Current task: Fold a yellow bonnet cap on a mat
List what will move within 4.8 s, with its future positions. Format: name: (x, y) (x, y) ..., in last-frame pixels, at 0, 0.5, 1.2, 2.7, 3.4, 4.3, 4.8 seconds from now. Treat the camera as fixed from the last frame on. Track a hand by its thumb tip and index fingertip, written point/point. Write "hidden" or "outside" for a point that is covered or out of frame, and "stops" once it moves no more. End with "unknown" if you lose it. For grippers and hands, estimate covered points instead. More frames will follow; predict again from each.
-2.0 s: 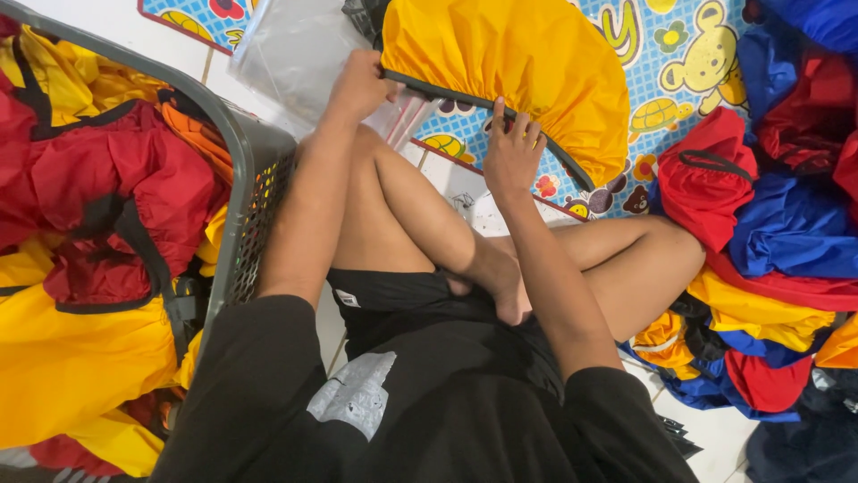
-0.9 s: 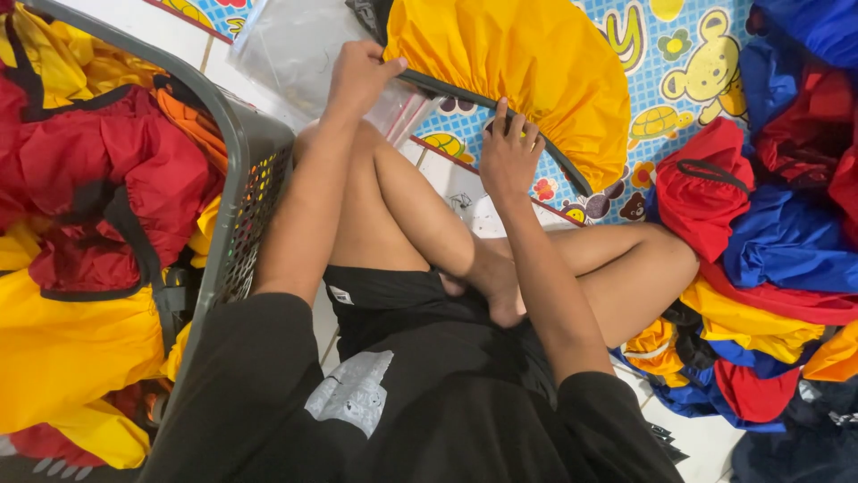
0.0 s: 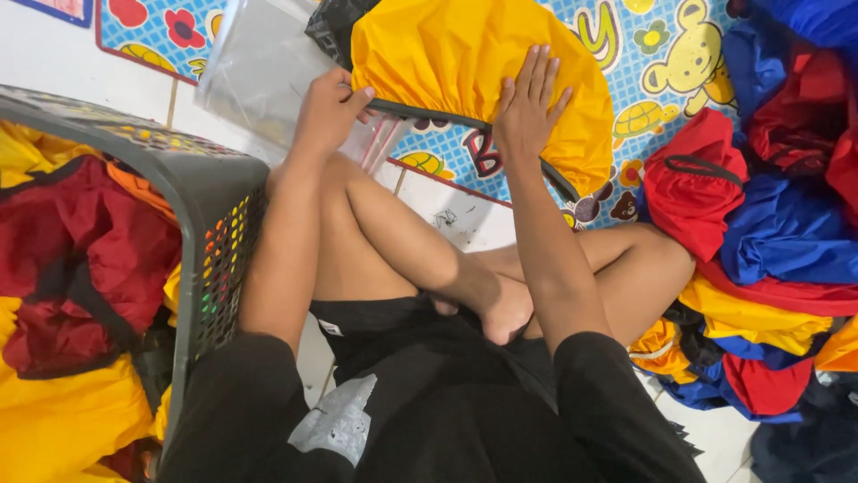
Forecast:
yellow bonnet cap with dark elastic trim: (485, 67) (520, 87) (529, 63) (511, 72) (518, 75) (511, 72) (505, 72)
left hand: (372, 88)/(363, 94) (472, 100)/(461, 96) (495, 155)/(494, 151) (487, 110)/(459, 132) (465, 98)/(469, 84) (456, 103)/(459, 93) (454, 114)/(457, 98)
right hand: (511, 80)/(536, 48) (507, 81)/(541, 53) (557, 128)/(543, 128) (545, 133)/(548, 148) (553, 143)/(554, 147) (543, 147)/(542, 142) (546, 150)/(545, 147)

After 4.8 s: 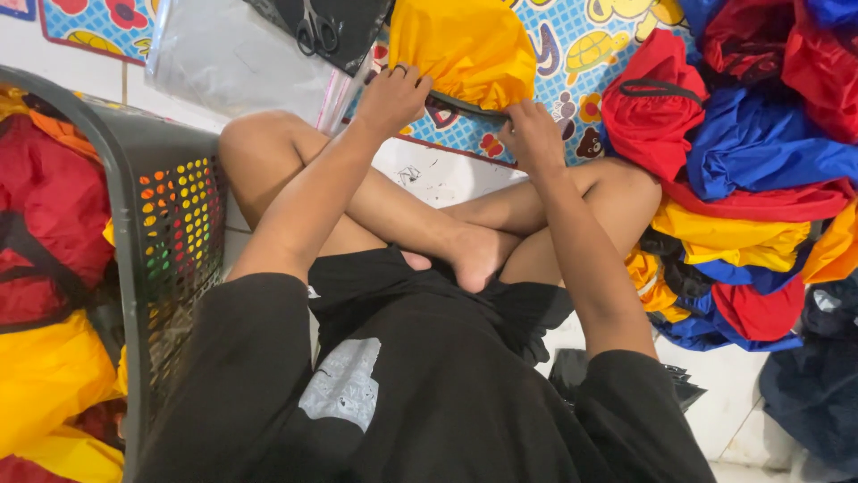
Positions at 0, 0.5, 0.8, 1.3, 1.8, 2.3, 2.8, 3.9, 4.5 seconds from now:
yellow bonnet cap with dark elastic trim: (463, 51) (502, 163) (517, 208) (487, 224) (477, 231) (491, 253) (497, 234) (478, 227) (456, 211)
left hand: (419, 99)/(420, 83) (446, 176)/(451, 145) (422, 249)/(428, 219) (373, 241)/(388, 230) (394, 263)/(384, 238) (477, 266)/(497, 245) (486, 258)/(489, 237) (473, 274)/(495, 271) (496, 288)/(503, 264)
right hand: (514, 123)/(512, 120) (600, 153)/(597, 141) (632, 203)/(643, 185) (601, 248)/(615, 235) (546, 257)/(562, 240) (531, 238)/(546, 214) (518, 249)/(528, 247) (512, 250)/(525, 241) (519, 250)/(535, 235)

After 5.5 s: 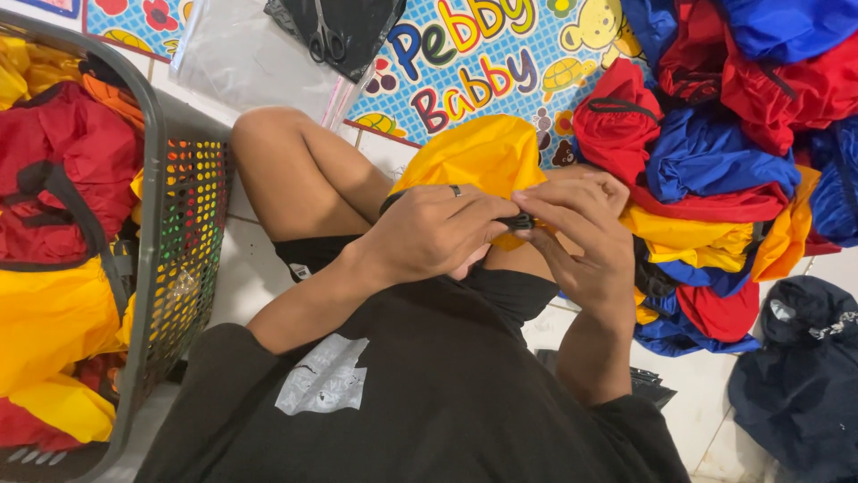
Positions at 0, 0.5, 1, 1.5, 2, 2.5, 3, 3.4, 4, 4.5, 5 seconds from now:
yellow bonnet cap with dark elastic trim: (476, 168) (559, 185) (654, 231) (558, 204) (580, 205) (589, 237) (584, 222) (553, 217) (593, 243) (591, 262) (589, 242)
left hand: (508, 229)/(518, 211) (523, 228)/(541, 207) (506, 233)/(509, 215) (464, 186)/(465, 189) (463, 187)/(489, 164) (488, 239)/(508, 224) (449, 247)/(458, 240) (426, 245)/(439, 222) (446, 269)/(452, 246) (474, 325)/(473, 310) (453, 244)/(471, 246)
right hand: (518, 224)/(517, 201) (632, 230)/(639, 210) (808, 257)/(802, 242) (703, 206)/(705, 197) (714, 252)/(723, 242) (714, 236)/(729, 229) (756, 245)/(755, 233) (725, 237)/(734, 226) (792, 250)/(778, 237) (761, 210)/(761, 197) (744, 228)/(751, 211)

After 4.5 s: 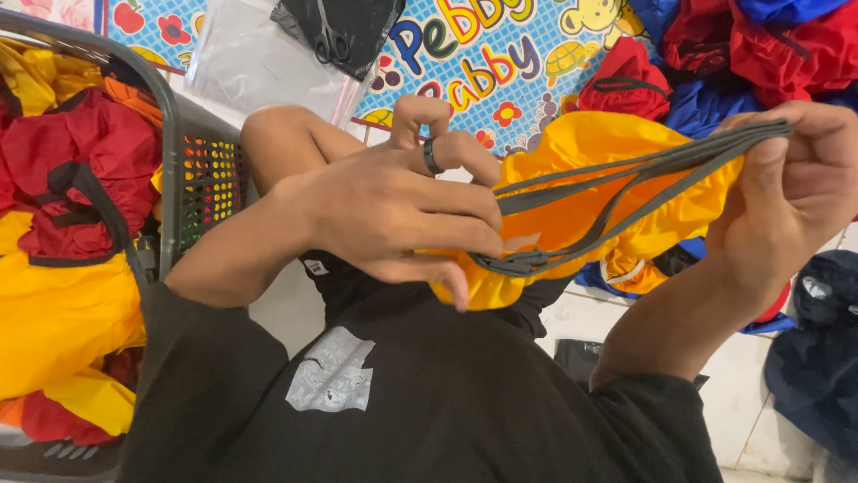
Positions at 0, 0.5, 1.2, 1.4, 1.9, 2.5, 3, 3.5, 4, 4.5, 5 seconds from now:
yellow bonnet cap with dark elastic trim: (597, 199) (594, 182) (552, 152) (541, 149) (539, 167) (539, 185) (532, 175) (527, 163) (527, 178) (535, 100) (490, 111)
left hand: (479, 252)/(480, 247) (457, 188)/(475, 189) (438, 128)/(422, 143) (451, 131)/(428, 141) (438, 148)/(441, 161) (444, 199)/(434, 186) (416, 176)/(433, 184) (384, 159)/(392, 166) (389, 134)/(428, 118) (473, 57)/(486, 49) (453, 72)/(454, 59)
right hand: (771, 136)/(771, 127) (754, 157)/(761, 144) (676, 172)/(687, 163) (678, 178)/(687, 171) (674, 191)/(691, 187) (678, 198)/(696, 190) (675, 183)/(687, 176) (673, 181)/(689, 177) (667, 198)/(687, 192) (626, 138)/(631, 128) (435, 194)/(442, 186)

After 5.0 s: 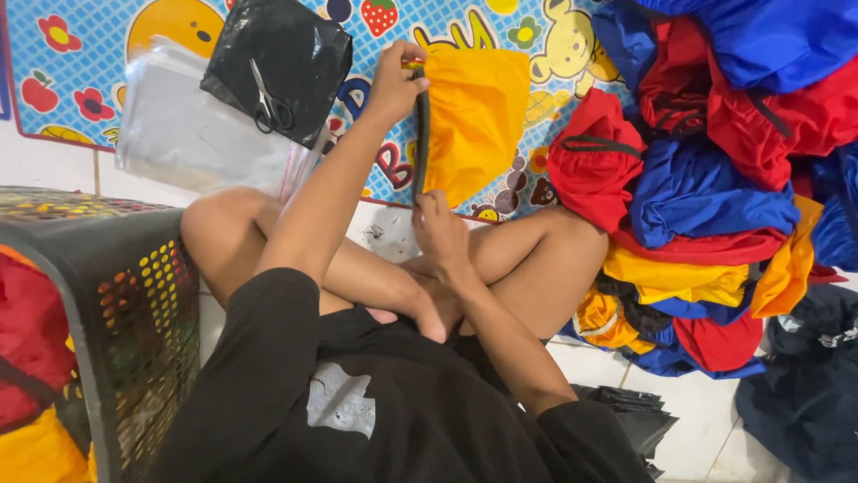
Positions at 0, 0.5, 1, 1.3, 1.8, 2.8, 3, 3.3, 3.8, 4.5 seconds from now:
yellow bonnet cap with dark elastic trim: (469, 118) (453, 116) (456, 112) (452, 110) (451, 118) (450, 105) (447, 105) (453, 96) (459, 107) (478, 126)
left hand: (427, 76)/(427, 62) (431, 95)/(431, 64) (437, 100)/(425, 61) (430, 94)/(418, 55) (431, 98)/(420, 58) (433, 93)/(417, 52) (434, 91)/(418, 50) (437, 84)/(423, 42) (420, 61)/(422, 26) (401, 159)/(408, 166)
right hand: (415, 208)/(422, 200) (385, 194)/(392, 198) (404, 204)/(399, 189) (531, 85)/(508, 102) (513, 49)/(518, 57) (499, 74)/(507, 46) (476, 77)/(490, 43) (426, 167)/(420, 162) (417, 187)/(411, 167) (436, 168)/(438, 148)

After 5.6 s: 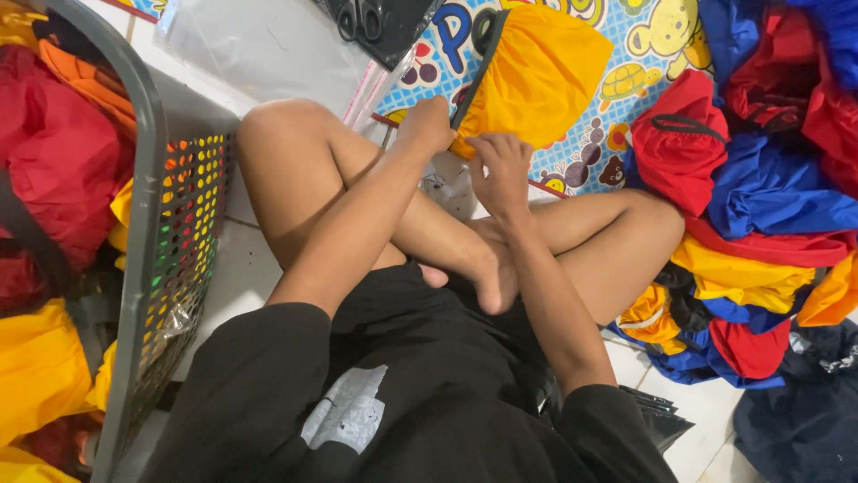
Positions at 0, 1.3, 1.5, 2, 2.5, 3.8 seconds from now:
yellow bonnet cap with dark elastic trim: (532, 78) (523, 84) (521, 85) (525, 95) (529, 72) (533, 58)
left hand: (454, 130)/(442, 122) (492, 12)/(497, 13) (500, 16)/(500, 19) (504, 22)/(507, 20) (531, 56)/(539, 9) (540, 73)/(542, 1)
right hand: (478, 152)/(467, 138) (519, 24)/(517, 15) (524, 20)/(527, 2) (518, 34)/(519, 27) (543, 48)/(573, 16) (560, 46)/(589, 21)

